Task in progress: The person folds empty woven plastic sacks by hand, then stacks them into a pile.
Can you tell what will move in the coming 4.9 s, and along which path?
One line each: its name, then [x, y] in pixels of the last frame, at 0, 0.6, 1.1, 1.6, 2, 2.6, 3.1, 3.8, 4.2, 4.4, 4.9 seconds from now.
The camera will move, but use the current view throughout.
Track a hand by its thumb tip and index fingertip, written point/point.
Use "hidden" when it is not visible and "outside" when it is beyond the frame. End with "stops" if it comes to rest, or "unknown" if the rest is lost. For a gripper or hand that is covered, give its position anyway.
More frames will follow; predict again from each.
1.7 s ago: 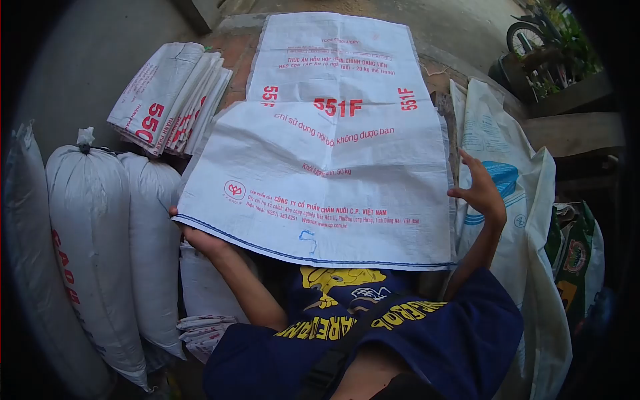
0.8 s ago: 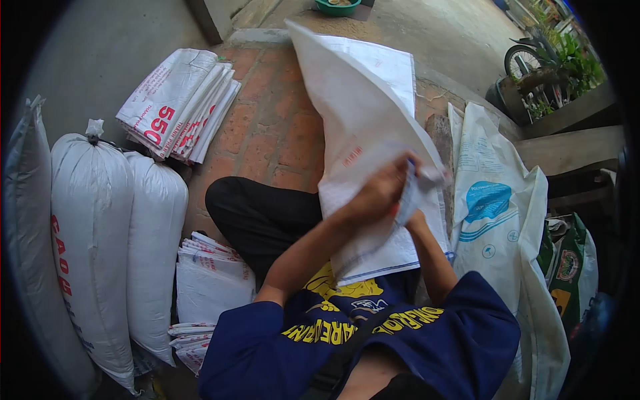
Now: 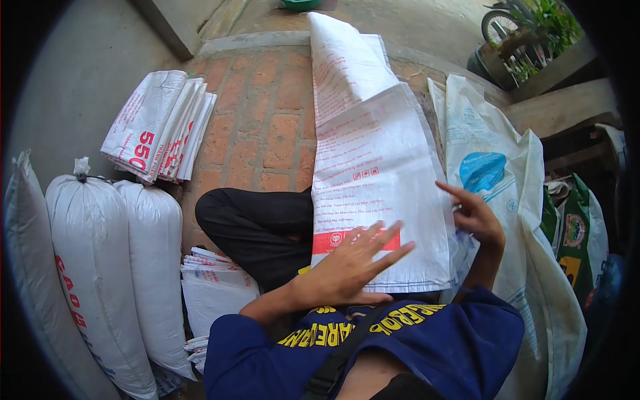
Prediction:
white woven sack printed 551F: [372, 170] [365, 159] [348, 163] [360, 176] [338, 155] [338, 156] [325, 165] [326, 193] [316, 179] [317, 186] [323, 187]
left hand: [384, 289]/[411, 238] [368, 260]/[372, 224] [309, 241]/[314, 229] [307, 216]/[306, 201] [296, 220]/[279, 203] [288, 236]/[294, 224] [289, 227]/[290, 209] [262, 250]/[276, 235] [268, 232]/[263, 221] [277, 240]/[256, 219] [274, 259]/[274, 225]
right hand: [455, 221]/[440, 184] [422, 236]/[415, 187] [421, 183]/[415, 159] [441, 217]/[422, 198] [401, 186]/[407, 167] [399, 232]/[389, 183] [421, 220]/[405, 209] [400, 172]/[404, 151] [397, 193]/[397, 180] [381, 209]/[391, 176] [393, 245]/[387, 188]

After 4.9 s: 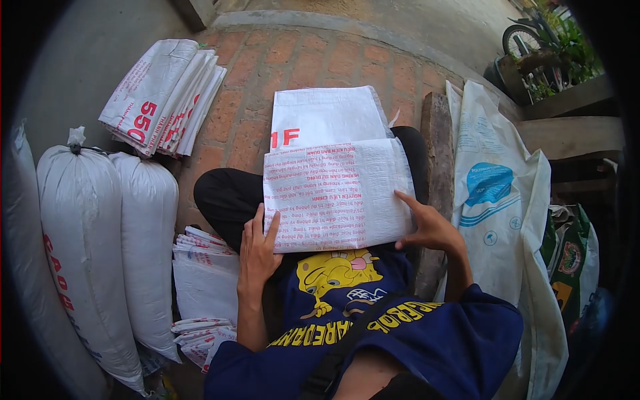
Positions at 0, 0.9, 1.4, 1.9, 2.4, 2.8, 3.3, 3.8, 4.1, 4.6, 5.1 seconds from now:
white woven sack printed 551F: [335, 180] [360, 206] [341, 178] [341, 185] outside [131, 97] [137, 88] [134, 86] [134, 84] [139, 89] [139, 89]
left hand: [275, 249]/[278, 214] [309, 230]/[309, 213] [297, 226]/[292, 213] [285, 189]/[284, 188] [165, 35]/[176, 29] [121, 130]/[114, 138] [137, 99]/[122, 101] [144, 100]/[132, 100] [143, 109]/[134, 108] [254, 167]/[237, 165] [297, 216]/[296, 197]
right hand: [399, 248]/[400, 189] [476, 226]/[475, 181] [414, 203]/[420, 197] [414, 205]/[423, 198] [395, 112]/[398, 107] [389, 117]/[393, 113] [387, 117]/[390, 115] [390, 117]/[392, 117] [392, 121]/[395, 120] [371, 139]/[383, 136] [366, 142]/[370, 138]

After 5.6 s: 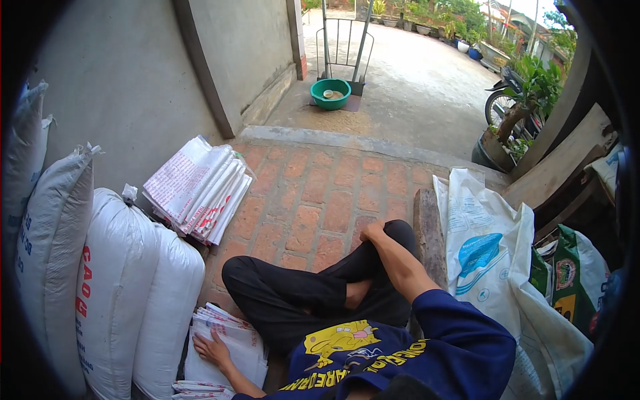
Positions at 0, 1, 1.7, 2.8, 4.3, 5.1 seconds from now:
white woven sack printed 552SF: [228, 350] [234, 354] [221, 358] [331, 253] [296, 265] [329, 259]
left hand: [209, 334]/[195, 334] [215, 355]/[196, 346] [162, 350]/[164, 346] [359, 264]/[357, 242] [227, 276]/[230, 272] [224, 165]/[228, 168]
right hand: [363, 239]/[366, 235] [364, 237]/[364, 232] [364, 236]/[365, 233] [355, 221]/[347, 213] [347, 221]/[344, 208] [411, 170]/[416, 165]

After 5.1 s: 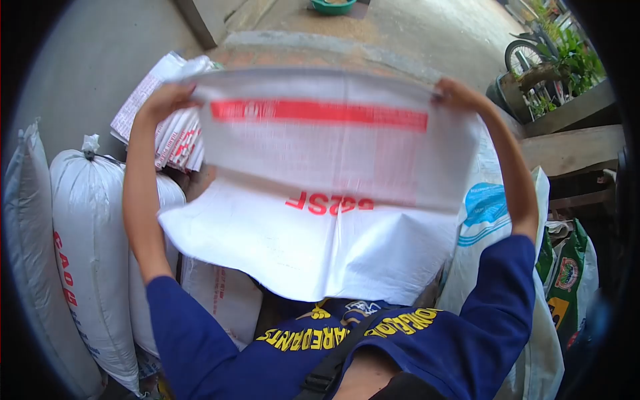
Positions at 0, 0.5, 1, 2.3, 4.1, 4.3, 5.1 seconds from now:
white woven sack printed 552SF: [325, 190] outside [328, 62] [387, 162] [375, 202] [355, 193] [370, 161]

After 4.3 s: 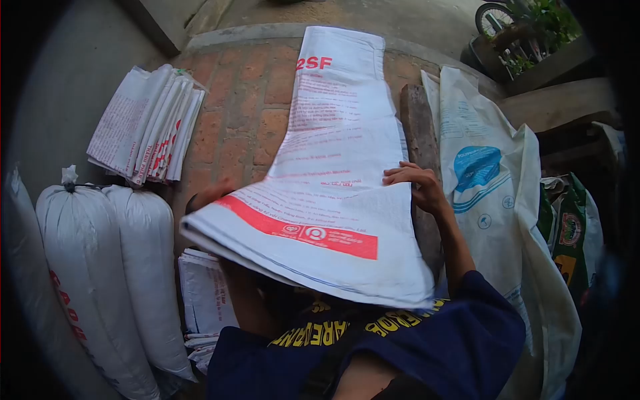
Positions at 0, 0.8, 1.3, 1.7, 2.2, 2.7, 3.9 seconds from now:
white woven sack printed 552SF: [335, 175] [348, 139] [332, 138] [328, 191] [319, 209] [317, 185] [315, 196]
left hand: [217, 190]/[245, 180] [293, 209]/[266, 177] [284, 219]/[280, 214] [294, 236]/[288, 205] [272, 248]/[269, 227] [265, 228]/[250, 214] [261, 249]/[242, 229]
right hand: [397, 189]/[392, 184] [403, 200]/[415, 176] [409, 200]/[396, 190] [470, 220]/[453, 206] [385, 185]/[380, 176] [385, 192]/[387, 170] [414, 219]/[410, 206]

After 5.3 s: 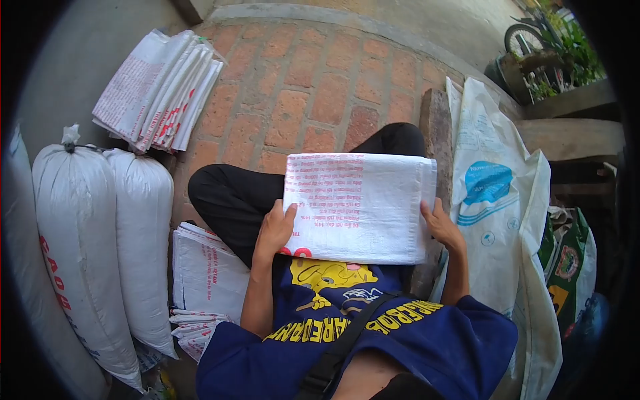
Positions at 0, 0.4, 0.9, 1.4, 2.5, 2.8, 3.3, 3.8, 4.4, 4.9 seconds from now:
white woven sack printed 552SF: [358, 208] [328, 159] [133, 45] [138, 75] [139, 83] stops
white woven sack with red print: [208, 272] [208, 272] [208, 272] [208, 272] [208, 272] [208, 272] [215, 281] [216, 279] [129, 301] [248, 189]
left hand: [295, 206]/[291, 208] [267, 163]/[269, 154] [108, 94]/[108, 89] [128, 97]/[116, 92] [211, 212]/[187, 198] [191, 240]/[176, 237] [200, 252]/[179, 245] [198, 254]/[185, 254] [134, 257]/[120, 242] [352, 265]/[358, 257]
right hand: [421, 205]/[428, 204] [400, 164]/[415, 121] [391, 134]/[404, 113] [391, 142]/[405, 123] [373, 117]/[373, 119] [373, 115]/[375, 113] [374, 113]/[377, 113] [376, 114]/[379, 115] [380, 109]/[378, 109] [355, 106]/[341, 105]

